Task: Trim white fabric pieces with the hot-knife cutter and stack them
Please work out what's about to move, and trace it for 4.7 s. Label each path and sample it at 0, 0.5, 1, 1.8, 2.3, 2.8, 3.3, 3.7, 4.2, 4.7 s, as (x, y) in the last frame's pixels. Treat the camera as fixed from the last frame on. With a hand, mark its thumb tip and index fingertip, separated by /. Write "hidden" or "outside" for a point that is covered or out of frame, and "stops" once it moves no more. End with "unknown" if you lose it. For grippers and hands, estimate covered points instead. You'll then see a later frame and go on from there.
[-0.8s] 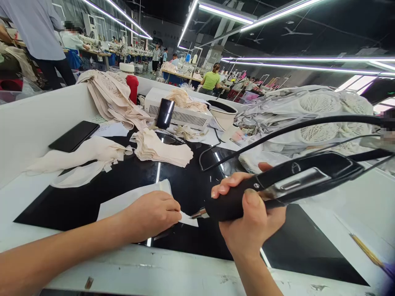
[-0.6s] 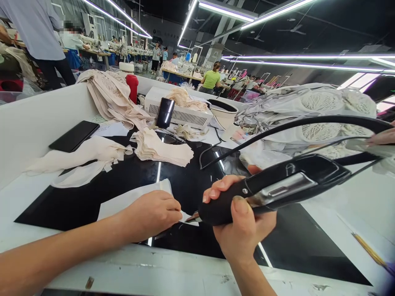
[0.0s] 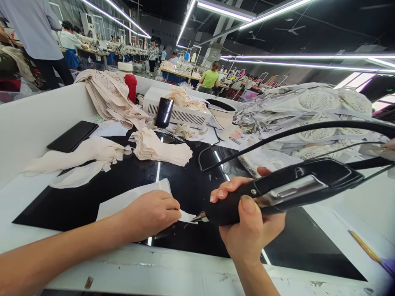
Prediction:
black hot-knife cutter: (279, 190) (272, 181) (255, 174) (233, 167) (231, 165) (232, 167) (239, 176) (253, 173) (246, 171) (240, 180)
white fabric piece: (133, 199) (148, 213) (153, 225) (145, 228) (146, 228) (145, 229) (146, 229) (147, 226) (159, 219) (143, 216)
left hand: (174, 213)/(172, 222) (162, 193)/(164, 200) (160, 201)/(155, 207) (163, 219)/(167, 206) (164, 221)/(165, 207) (163, 221)/(165, 206) (163, 222)/(170, 205) (164, 221)/(166, 205) (152, 218)/(155, 221) (147, 202)/(160, 207)
right hand: (240, 187)/(259, 170) (236, 176)/(253, 167) (226, 172)/(237, 172) (206, 165)/(217, 164) (204, 164)/(215, 162) (202, 170)/(211, 165) (202, 178)/(213, 172) (216, 175)/(227, 172) (208, 173)/(219, 166) (211, 175)/(213, 165)

